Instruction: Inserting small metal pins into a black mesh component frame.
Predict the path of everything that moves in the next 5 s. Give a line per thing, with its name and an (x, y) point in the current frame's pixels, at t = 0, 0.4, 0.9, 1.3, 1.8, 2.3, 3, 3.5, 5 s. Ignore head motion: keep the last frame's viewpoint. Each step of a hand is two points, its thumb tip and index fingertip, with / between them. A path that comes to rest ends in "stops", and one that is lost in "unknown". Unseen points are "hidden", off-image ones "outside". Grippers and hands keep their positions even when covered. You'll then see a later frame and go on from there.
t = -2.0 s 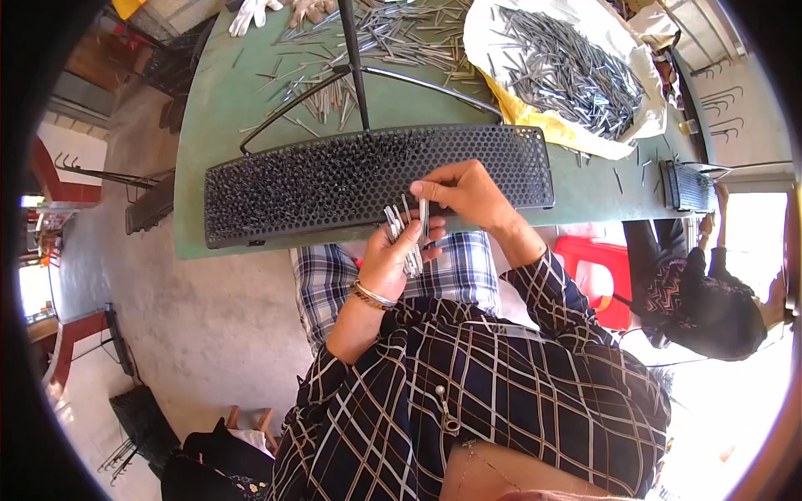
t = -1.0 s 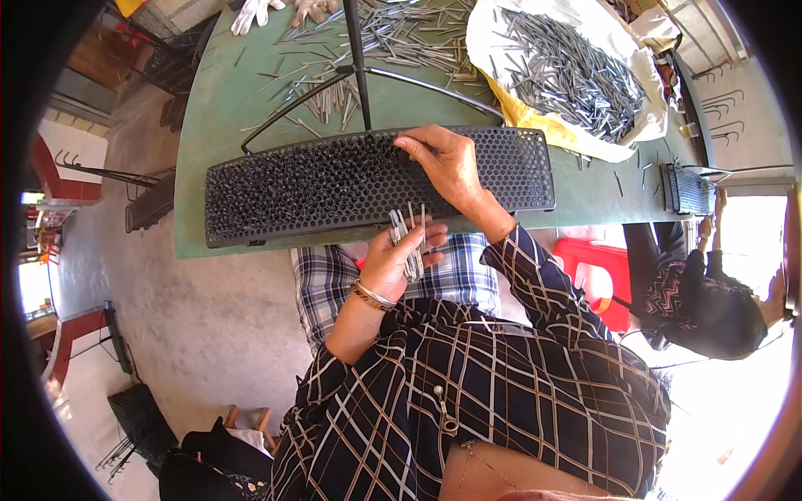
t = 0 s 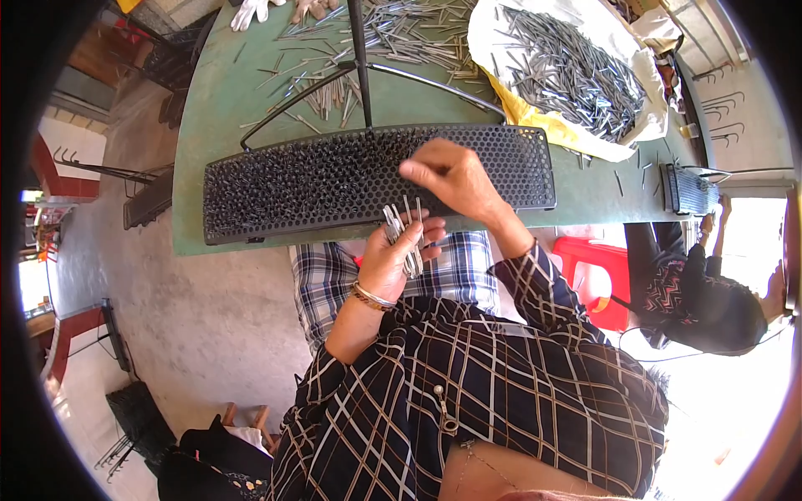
bundle of metal pins: (405, 239) (404, 241) (402, 243) (405, 246) (408, 248) (411, 251) (410, 253) (408, 259) (419, 246)
right hand: (407, 176)/(411, 167) (405, 208)/(405, 205) (391, 153)/(394, 144) (390, 157)/(392, 147) (389, 159)/(391, 148) (389, 159)/(395, 149) (390, 159)/(394, 149) (391, 160)/(394, 147) (435, 140)/(432, 137)

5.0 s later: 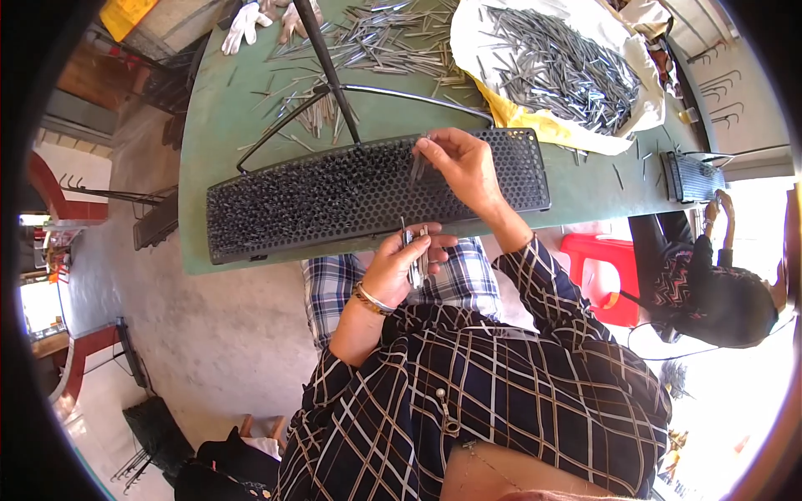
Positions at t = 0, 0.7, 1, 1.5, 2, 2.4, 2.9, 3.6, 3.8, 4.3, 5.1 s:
right hand: (423, 150)/(421, 148) (416, 144)/(421, 133) (413, 153)/(416, 142) (414, 153)/(417, 145) (411, 160)/(416, 151) (416, 155)/(420, 145) (411, 159)/(417, 147) (413, 167)/(409, 151) (411, 170)/(407, 155) (411, 242)/(408, 234) (415, 155)/(420, 147)

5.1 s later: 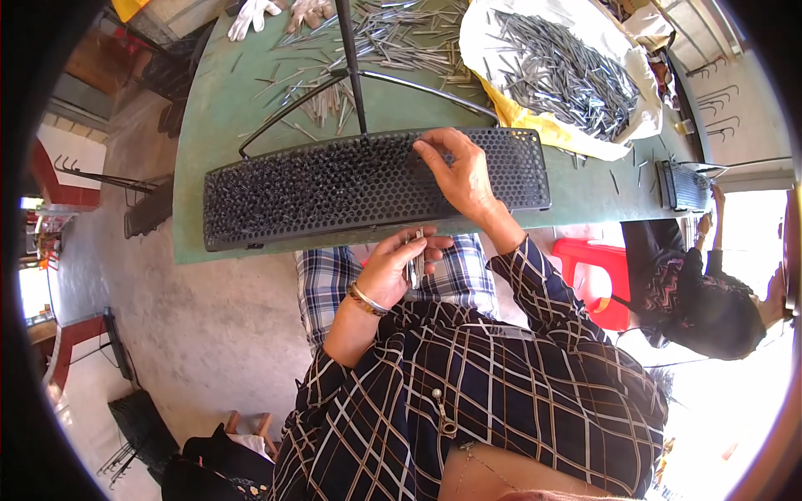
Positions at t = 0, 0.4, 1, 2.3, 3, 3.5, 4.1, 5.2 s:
bundle of metal pins: (415, 259) (414, 261) (415, 261) (409, 261) (406, 261) (402, 257) stops
left hand: (420, 238)/(435, 230) (421, 242)/(437, 232) (422, 242)/(436, 232) (416, 237)/(430, 225) (412, 235)/(427, 227) (409, 250)/(421, 228) (406, 246)/(419, 228) (402, 248)/(414, 225)
right hand: (421, 148)/(426, 141) (418, 151)/(424, 143) (414, 164)/(416, 155) (413, 203)/(411, 204) (399, 159)/(404, 148) (400, 160)/(406, 152) (401, 171)/(405, 160) (376, 176)/(377, 163)

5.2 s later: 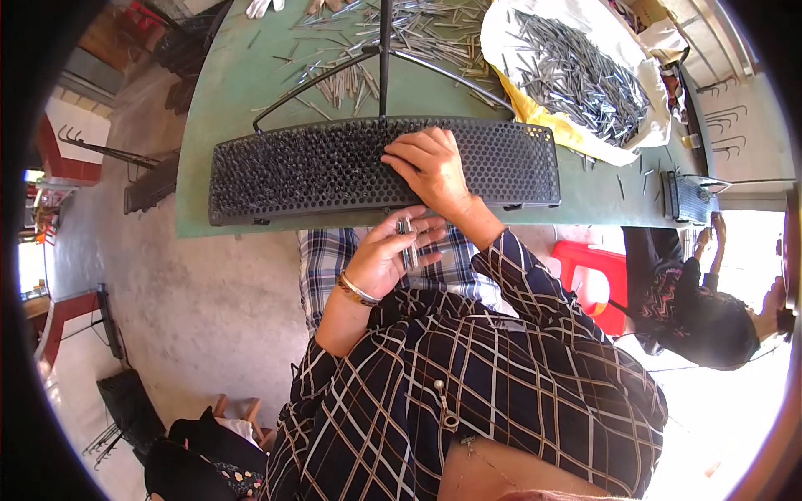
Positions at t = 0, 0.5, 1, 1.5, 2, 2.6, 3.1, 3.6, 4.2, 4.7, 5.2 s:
bundle of metal pins: (407, 243) (408, 243) (400, 251) (399, 252) (400, 252) (409, 247) (404, 249) (402, 229) (393, 214) (394, 212) hidden
left hand: (414, 233)/(427, 211) (412, 225)/(421, 203) (407, 220)/(421, 214) (409, 222)/(423, 216) (409, 224)/(422, 215) (410, 240)/(431, 218) (410, 228)/(425, 218) (409, 222)/(422, 216) (398, 215)/(409, 216) (407, 217)/(410, 220) (396, 229)/(398, 215)
right hand: (392, 159)/(394, 146) (411, 216)/(411, 208) (417, 143)/(421, 138) (413, 149)/(419, 137) (410, 154)/(414, 141) (407, 163)/(409, 149) (405, 221)/(402, 211) (409, 194)/(407, 192) (399, 202)/(396, 194) (401, 202)/(397, 194) (397, 153)/(397, 146)

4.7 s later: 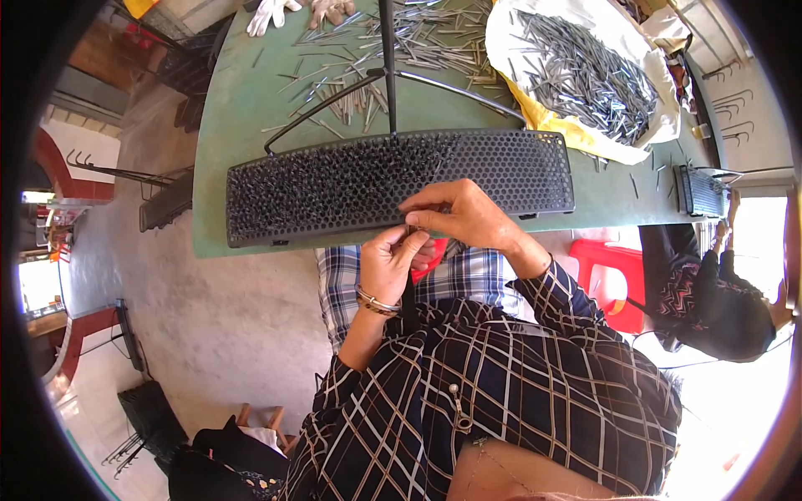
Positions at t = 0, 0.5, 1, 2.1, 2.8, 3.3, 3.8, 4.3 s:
black perforated mesh frame with handle: (397, 182) (397, 182) (397, 182) (399, 189) (363, 172) stops
left hand: (423, 233)/(426, 235) (413, 245)/(414, 229) (416, 252)/(418, 237) (349, 236)/(357, 239) (414, 163)/(413, 153) (528, 45)/(523, 49) (545, 27)/(527, 37) (549, 55)/(546, 59)
right hand: (417, 220)/(412, 211) (410, 170)/(409, 163) (403, 185)/(400, 175) (576, 179)/(558, 185) (558, 178)/(557, 175) (604, 115)/(605, 111) (588, 36)/(592, 37) (582, 51)/(582, 56)

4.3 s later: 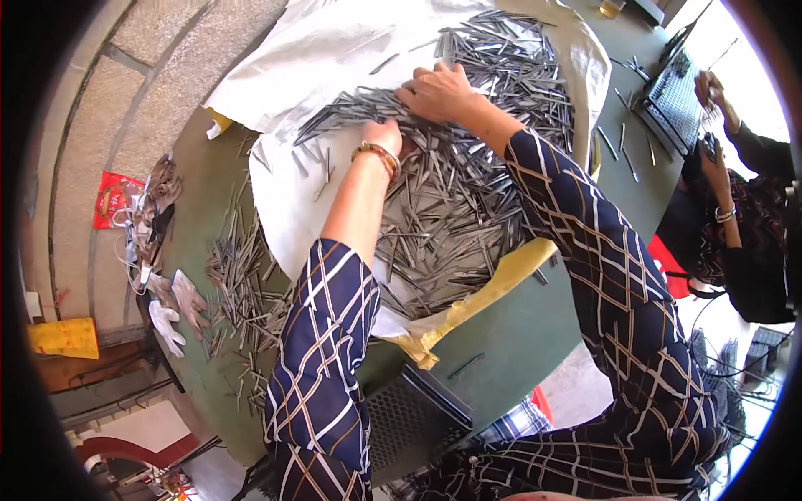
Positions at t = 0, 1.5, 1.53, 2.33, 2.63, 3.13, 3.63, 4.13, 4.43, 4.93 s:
thick bundle of metal pins: hidden (399, 154) (421, 153) (339, 197) (337, 189) (364, 285) (376, 482) outside (387, 497) (376, 483)
small pinch of metal pins: hidden hidden hidden hidden hidden hidden hidden hidden (395, 495) (343, 461)
left hand: (381, 125)/(385, 127) (420, 133)/(426, 146) (431, 130)/(429, 146) (354, 183)/(343, 187) (356, 172)/(359, 181) (375, 270)/(366, 263) (385, 482)/(390, 478) outside/(398, 498) (392, 495)/(396, 486) (377, 479)/(383, 472)
right hand: (396, 96)/(408, 93) (445, 190)/(440, 163) (455, 189)/(450, 160) unknown

